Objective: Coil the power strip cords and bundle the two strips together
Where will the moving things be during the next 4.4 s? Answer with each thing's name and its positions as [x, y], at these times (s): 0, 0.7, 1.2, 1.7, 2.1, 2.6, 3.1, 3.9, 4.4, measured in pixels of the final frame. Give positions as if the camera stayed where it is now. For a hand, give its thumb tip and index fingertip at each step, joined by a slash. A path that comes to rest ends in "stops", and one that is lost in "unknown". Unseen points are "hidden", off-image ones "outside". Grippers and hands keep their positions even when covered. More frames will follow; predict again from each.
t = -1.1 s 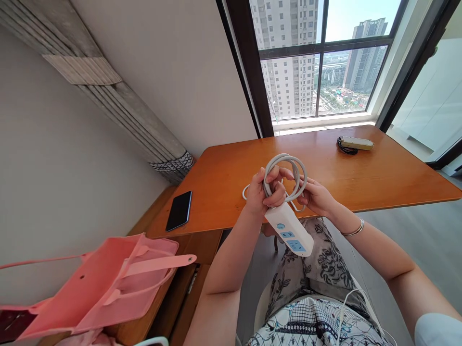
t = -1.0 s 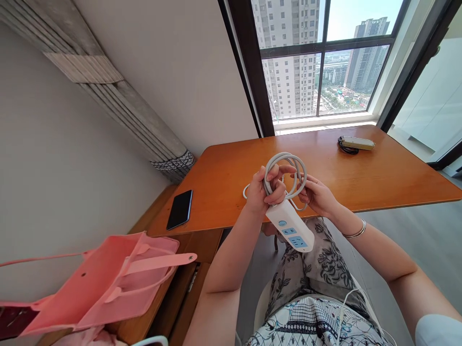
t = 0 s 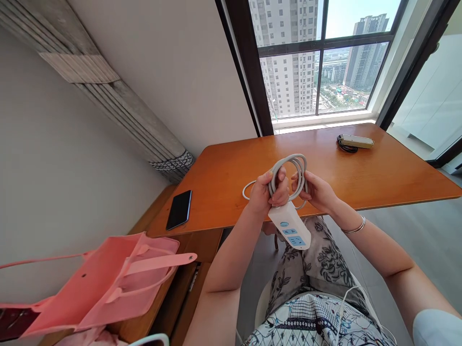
white power strip with blue sockets and grey cord: [289, 225] [286, 219] [287, 216] [296, 217] [291, 201] [296, 213] [294, 215] [281, 197] [277, 189]
left hand: [275, 163]/[275, 181] [282, 162]/[288, 174] [285, 161]/[283, 175] [277, 160]/[273, 176] [261, 151]/[262, 170] [271, 161]/[273, 179] [284, 180]/[284, 188] [270, 167]/[263, 174] [274, 166]/[268, 171]
right hand: [300, 169]/[295, 180] [305, 163]/[305, 176] [306, 162]/[300, 177] [306, 166]/[300, 180] [296, 192]/[289, 190] [308, 173]/[289, 173] [298, 176]/[295, 181] [296, 192]/[293, 191] [305, 180]/[298, 178]

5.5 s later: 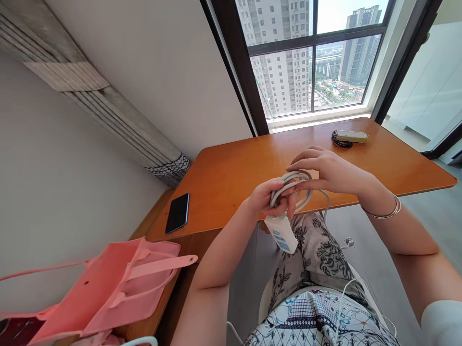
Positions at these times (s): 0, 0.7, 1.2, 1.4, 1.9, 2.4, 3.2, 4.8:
white power strip with blue sockets and grey cord: [281, 233] [282, 231] [280, 224] [283, 224] [281, 226] [285, 228] [289, 214] [287, 207]
left hand: [286, 183]/[286, 197] [281, 171]/[275, 189] [288, 171]/[289, 176] [287, 171]/[290, 180] [290, 172]/[287, 183] [286, 166]/[283, 185] [252, 153]/[262, 171] [279, 165]/[288, 170]
right hand: [293, 191]/[284, 176] [293, 173]/[288, 176] [296, 167]/[296, 173] [294, 168]/[296, 175] [295, 169]/[299, 177] [306, 167]/[297, 180] [301, 199]/[296, 194] [291, 197]/[278, 194]

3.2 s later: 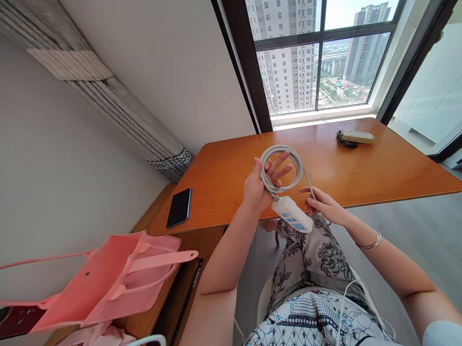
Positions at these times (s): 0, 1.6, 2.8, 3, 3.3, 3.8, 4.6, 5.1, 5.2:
white power strip with blue sockets and grey cord: [292, 213] [293, 207] [295, 222] [293, 222] [297, 228] [294, 231] [289, 212] [285, 205] [288, 208]
left hand: [257, 149]/[267, 169] [285, 163]/[294, 169] [261, 161]/[272, 182] [257, 159]/[268, 180] [270, 160]/[278, 185] [281, 162]/[284, 184] [286, 164]/[282, 179] [248, 148]/[260, 170] [250, 150]/[262, 172]
right hand: [305, 198]/[299, 193] [299, 197]/[285, 193] [313, 166]/[307, 177] [309, 176]/[308, 186] [309, 168]/[309, 177] [307, 161]/[307, 175] [297, 194]/[293, 189] [315, 196]/[315, 201] [314, 198]/[315, 202]

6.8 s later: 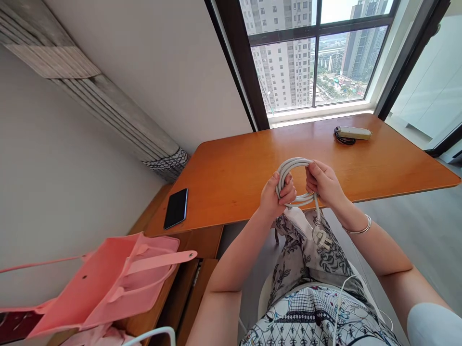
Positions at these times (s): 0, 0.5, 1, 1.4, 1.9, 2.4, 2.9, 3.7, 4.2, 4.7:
white power strip with blue sockets and grey cord: [299, 221] [303, 215] [295, 208] [305, 203] [315, 191] [321, 185] [314, 178] [324, 176] [321, 180] [316, 184]
left hand: [278, 161]/[285, 184] [280, 156]/[288, 176] [284, 150]/[294, 166] [308, 194]/[306, 183] [306, 178]/[302, 175] [312, 178]/[304, 176] [306, 174]/[300, 174] [280, 162]/[295, 172] [285, 158]/[293, 181] [297, 168]/[297, 182]
right hand: [309, 161]/[311, 175] [317, 158]/[308, 167] [314, 155]/[311, 162] [328, 146]/[325, 153] [332, 153]/[327, 152] [328, 157]/[322, 171] [330, 176]/[320, 172] [323, 172]/[323, 169] [317, 179]/[316, 173] [312, 183]/[311, 179]

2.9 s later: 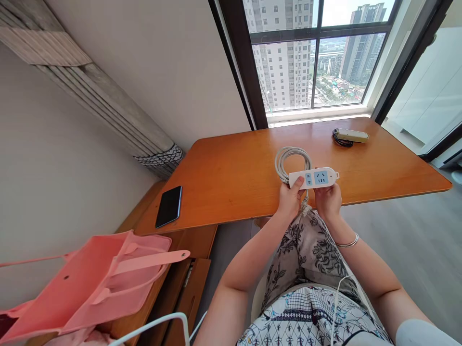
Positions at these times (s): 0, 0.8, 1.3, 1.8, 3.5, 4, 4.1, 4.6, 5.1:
white power strip with blue sockets and grey cord: [313, 179] [323, 177] [319, 182] [314, 186] [350, 159] [369, 158] [372, 158] stops
left hand: [305, 175]/[298, 175] [279, 162]/[293, 172] [283, 158]/[291, 182] [295, 168]/[295, 183] [295, 176]/[295, 174] [293, 181]/[294, 181] [293, 182]/[294, 182] [294, 184]/[296, 184] [293, 183]/[294, 180]
right hand: [328, 177]/[318, 173] [321, 174]/[321, 171] [315, 180]/[314, 175] [311, 184]/[309, 180] [341, 158]/[345, 157] unknown

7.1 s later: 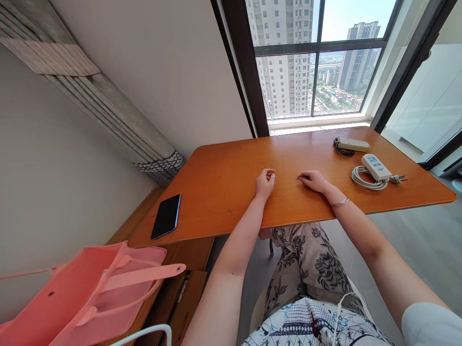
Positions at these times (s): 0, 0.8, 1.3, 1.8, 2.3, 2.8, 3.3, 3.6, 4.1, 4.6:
right hand: [298, 178]/[296, 180] [299, 179]/[296, 181] [299, 179]/[296, 181] [299, 179]/[296, 181] [299, 179]/[296, 181] [299, 179]/[296, 181] [299, 179]/[296, 181] [299, 179]/[296, 181] [353, 161]/[365, 145] [366, 176]/[380, 168]

